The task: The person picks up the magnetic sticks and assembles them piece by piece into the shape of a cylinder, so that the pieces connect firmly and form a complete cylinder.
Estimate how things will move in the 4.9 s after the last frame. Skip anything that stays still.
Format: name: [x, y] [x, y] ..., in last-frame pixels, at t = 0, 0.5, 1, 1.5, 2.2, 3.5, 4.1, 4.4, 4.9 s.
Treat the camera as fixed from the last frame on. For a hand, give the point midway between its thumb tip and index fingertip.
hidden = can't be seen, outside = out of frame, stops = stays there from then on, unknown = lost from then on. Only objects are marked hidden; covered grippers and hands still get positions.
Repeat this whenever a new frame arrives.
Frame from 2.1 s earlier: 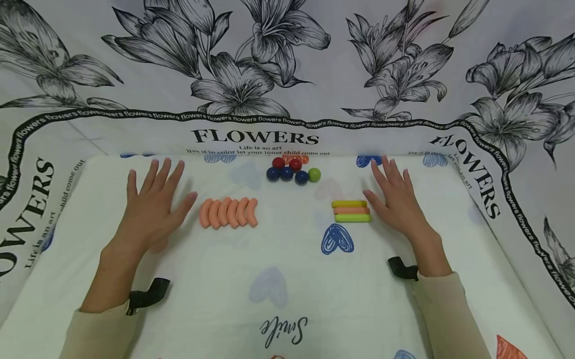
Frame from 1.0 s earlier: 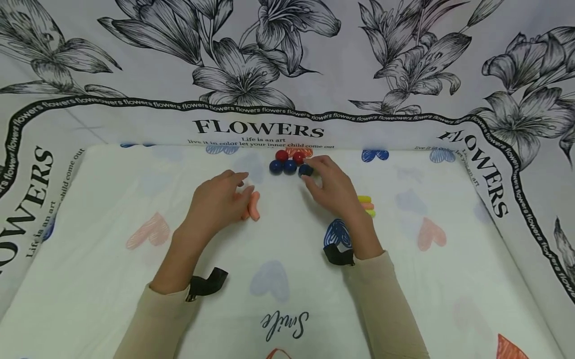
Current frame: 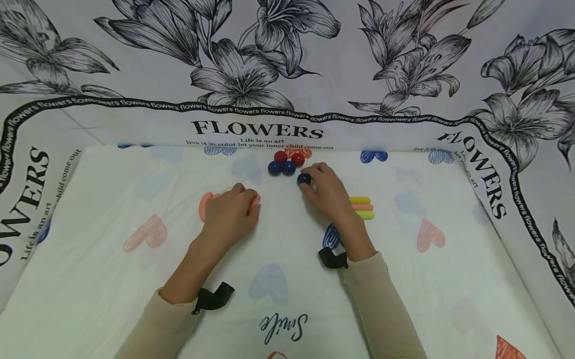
dark blue magnetic ball: [304, 179] [303, 181] [301, 182] [301, 183] [301, 176] [283, 185] [281, 186] [282, 191] [282, 196]
curved pink magnetic stick: [256, 203] [260, 208] [265, 209] [270, 200] [269, 198] [271, 205] [269, 206] [270, 210] [270, 214]
left hand: [250, 204] [254, 215] [265, 206] [272, 195] [268, 189] [270, 195] [270, 196] [269, 201] [269, 204]
right hand: [295, 179] [293, 182] [290, 181] [291, 182] [292, 176] [275, 185] [283, 175] [279, 168] [280, 172]

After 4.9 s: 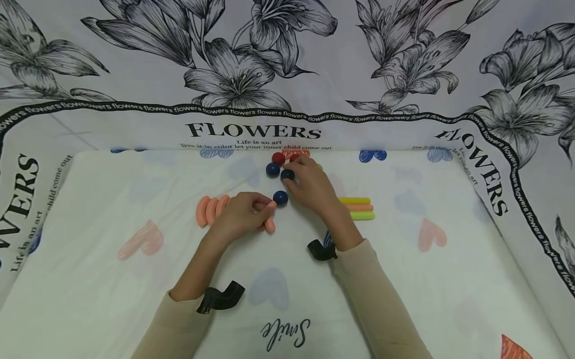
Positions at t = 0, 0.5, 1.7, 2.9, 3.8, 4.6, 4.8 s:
dark blue magnetic ball: [287, 176] [288, 176] [287, 229] [286, 234] [287, 237] stops
right hand: [277, 173] [277, 175] [278, 231] [276, 237] [278, 241] stops

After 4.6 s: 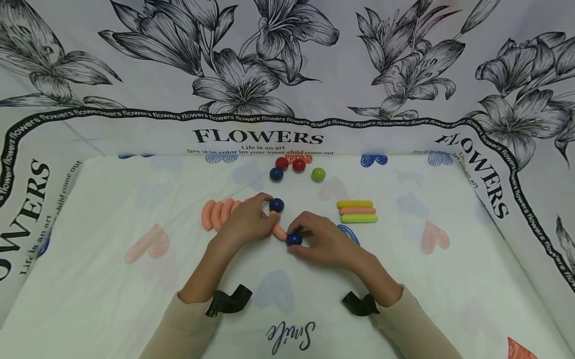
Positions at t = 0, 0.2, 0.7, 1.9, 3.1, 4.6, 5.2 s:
dark blue magnetic ball: [277, 205] [277, 205] [276, 205] [274, 206] [274, 211] [271, 217] [265, 223]
dark blue magnetic ball: [294, 238] [294, 240] [297, 237] [297, 237] [309, 228] stops
curved pink magnetic stick: hidden hidden hidden hidden [254, 209] [271, 194] [271, 203]
left hand: [269, 208] [269, 208] [270, 206] [260, 202] [250, 207] [268, 189] [270, 198]
right hand: [281, 244] [282, 244] [286, 242] [287, 242] [297, 234] [299, 230] [294, 230]

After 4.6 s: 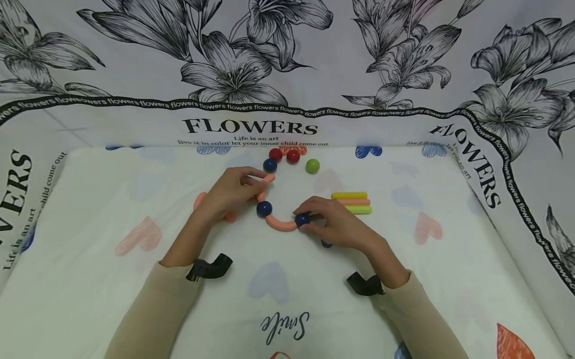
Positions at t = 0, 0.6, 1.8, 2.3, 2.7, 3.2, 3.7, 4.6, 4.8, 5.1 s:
dark blue magnetic ball: [264, 209] [258, 215] [256, 221] stops
curved pink magnetic stick: [264, 186] [265, 195] [261, 199] stops
left hand: [261, 181] [264, 190] [259, 196] stops
right hand: [292, 223] [288, 222] [287, 219] [287, 218] [288, 201] [279, 176] [267, 167] [262, 173] stops

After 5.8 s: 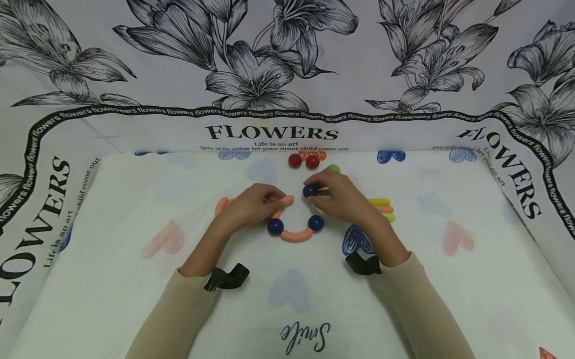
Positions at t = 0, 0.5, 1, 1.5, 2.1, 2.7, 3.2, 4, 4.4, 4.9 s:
dark blue magnetic ball: [276, 226] [276, 227] [275, 227] [275, 227] [275, 229] [297, 247] [297, 247] [303, 244] [319, 232] [325, 227]
dark blue magnetic ball: [316, 223] [316, 223] [316, 223] [316, 223] [316, 222] [315, 212] [314, 210] [313, 207] [303, 198] [301, 197]
dark blue magnetic ball: [310, 190] [304, 195] [301, 197] [300, 199] [299, 199] [285, 209] [285, 209] [281, 210] [281, 217] [284, 221]
curved pink magnetic stick: [296, 236] [296, 236] [296, 236] [296, 236] [296, 237] [314, 236] [314, 235] [316, 218] [317, 209] [317, 206]
curved pink magnetic stick: [281, 205] [281, 205] [282, 205] [282, 204] [281, 206] [282, 234] [281, 233] [284, 234] [296, 235] [303, 236]
left hand: [281, 202] [281, 202] [281, 203] [281, 203] [279, 204] [267, 226] [280, 207] [278, 211] [275, 218] [253, 198]
right hand: [300, 193] [297, 198] [292, 199] [294, 199] [300, 227] [306, 213] [306, 218] [292, 247] [310, 236] [314, 226]

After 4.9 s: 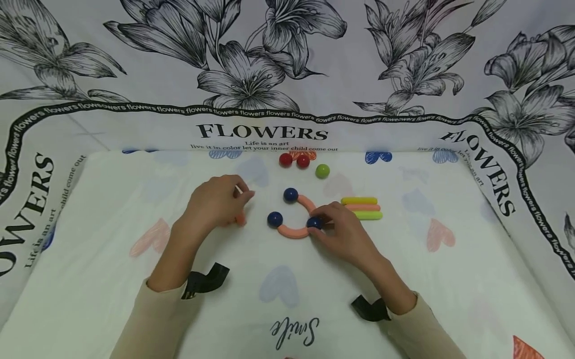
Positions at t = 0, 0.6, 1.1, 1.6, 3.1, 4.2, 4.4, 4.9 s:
dark blue magnetic ball: [314, 224] [320, 217] [319, 216] [318, 216] [310, 212] [310, 216] stops
curved pink magnetic stick: [239, 213] [245, 210] [254, 206] [260, 199] [267, 207] stops
left hand: [244, 197] [241, 207] [251, 204] [261, 196] [263, 204] stops
right hand: [304, 224] [312, 218] [310, 217] [309, 217] [300, 210] [300, 218] [301, 218] [334, 196]

